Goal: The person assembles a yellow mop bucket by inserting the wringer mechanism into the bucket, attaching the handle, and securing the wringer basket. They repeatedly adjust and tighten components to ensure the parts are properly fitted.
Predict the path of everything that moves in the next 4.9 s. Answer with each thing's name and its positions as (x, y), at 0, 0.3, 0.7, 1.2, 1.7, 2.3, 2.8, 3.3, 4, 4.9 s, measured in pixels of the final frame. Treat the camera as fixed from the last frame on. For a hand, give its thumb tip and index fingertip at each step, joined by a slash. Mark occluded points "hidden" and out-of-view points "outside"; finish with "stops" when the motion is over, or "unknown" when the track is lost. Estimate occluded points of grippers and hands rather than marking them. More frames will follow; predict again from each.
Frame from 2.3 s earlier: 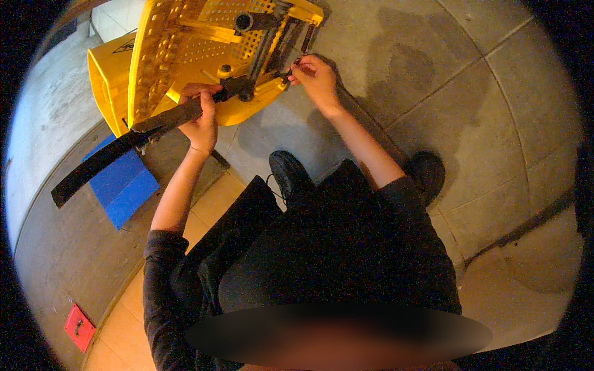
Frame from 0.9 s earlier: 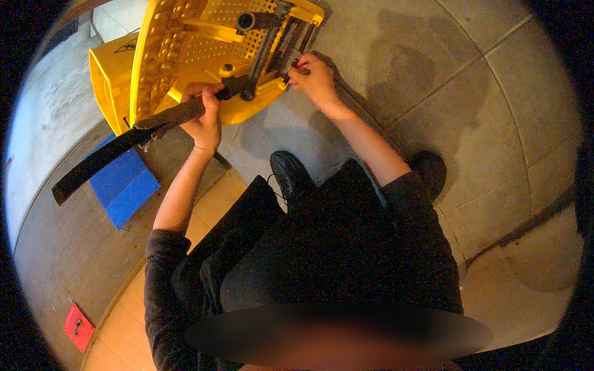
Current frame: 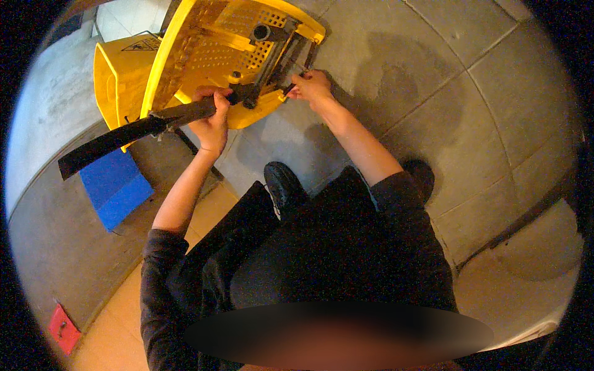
yellow mop wringer with black handle: (241, 63) (240, 60) (243, 62) (241, 61) (242, 61) (241, 63) (241, 62) (240, 63) (212, 82) (212, 72)
yellow perforated press plate: (186, 51) (187, 51) (187, 54) (184, 56) (185, 54) (185, 57) (184, 59) (198, 51) (161, 103) (212, 77)
left hand: (222, 93)/(220, 92) (223, 93)/(219, 93) (228, 94)/(224, 95) (221, 90)/(220, 91) (223, 90)/(222, 92) (222, 90)/(221, 91) (226, 95)/(212, 86) (224, 124)/(191, 118) (250, 115)/(219, 105) (294, 124)/(294, 116)
right hand: (290, 77)/(295, 81) (284, 92)/(287, 84) (280, 98)/(288, 84) (278, 99)/(286, 85) (283, 100)/(288, 90) (284, 101)/(289, 92) (324, 85)/(323, 80) (429, 76)/(426, 77) (170, 66)/(135, 83) (240, 69)/(203, 86)

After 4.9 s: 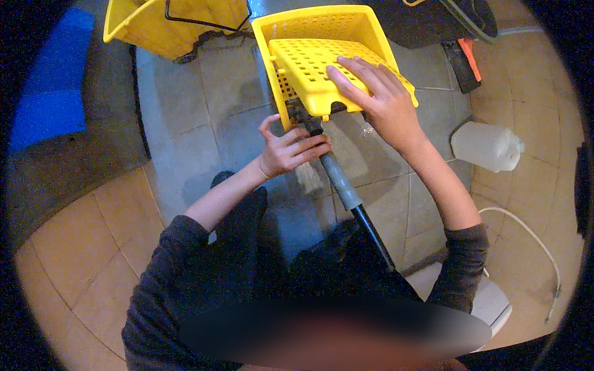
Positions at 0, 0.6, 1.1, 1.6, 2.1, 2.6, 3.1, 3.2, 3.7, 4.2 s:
yellow mop wringer with black handle: (320, 63) (319, 66) (318, 63) (309, 60) (320, 80) (326, 79) stops
yellow perforated press plate: (334, 72) (334, 50) (336, 62) (410, 50) (462, 75) (446, 180) (397, 217) (385, 212) (352, 215) (357, 200)
left hand: (316, 152)/(327, 147) (314, 148)/(328, 141) (314, 160)/(327, 141) (307, 154)/(319, 136) (308, 140)/(320, 121) (355, 188)/(359, 182) (370, 189)/(377, 185) (371, 189)/(378, 179) (356, 177)/(357, 178) (334, 161)/(334, 132)
right hand: (357, 92)/(326, 71) (372, 65)/(343, 35) (388, 77)/(361, 44) (462, 83)/(470, 53) (498, 101)/(506, 93) (449, 216)/(462, 214) (367, 268)/(382, 243) (390, 243)/(396, 222) (368, 189)/(377, 157) (363, 199)/(366, 182)

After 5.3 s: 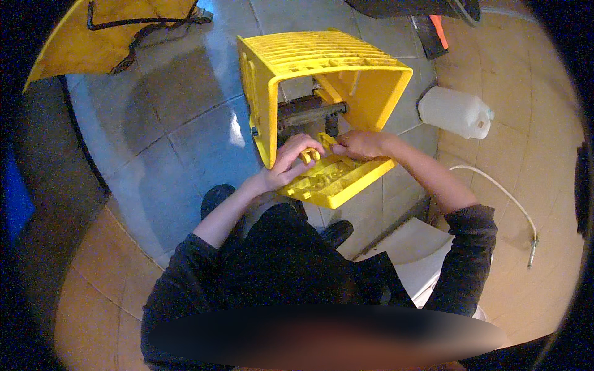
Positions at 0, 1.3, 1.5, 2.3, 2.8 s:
yellow perforated press plate: (336, 176) (346, 185) (351, 183) (348, 180) (360, 174)
left hand: (313, 165)/(319, 152) (314, 162)/(329, 155) (315, 162)/(335, 158) (333, 168)/(337, 163) (338, 165)/(339, 161)
right hand: (329, 155)/(342, 154) (377, 158)/(363, 131) (377, 214)/(358, 183) (358, 195)/(347, 180) (372, 198)/(366, 179)

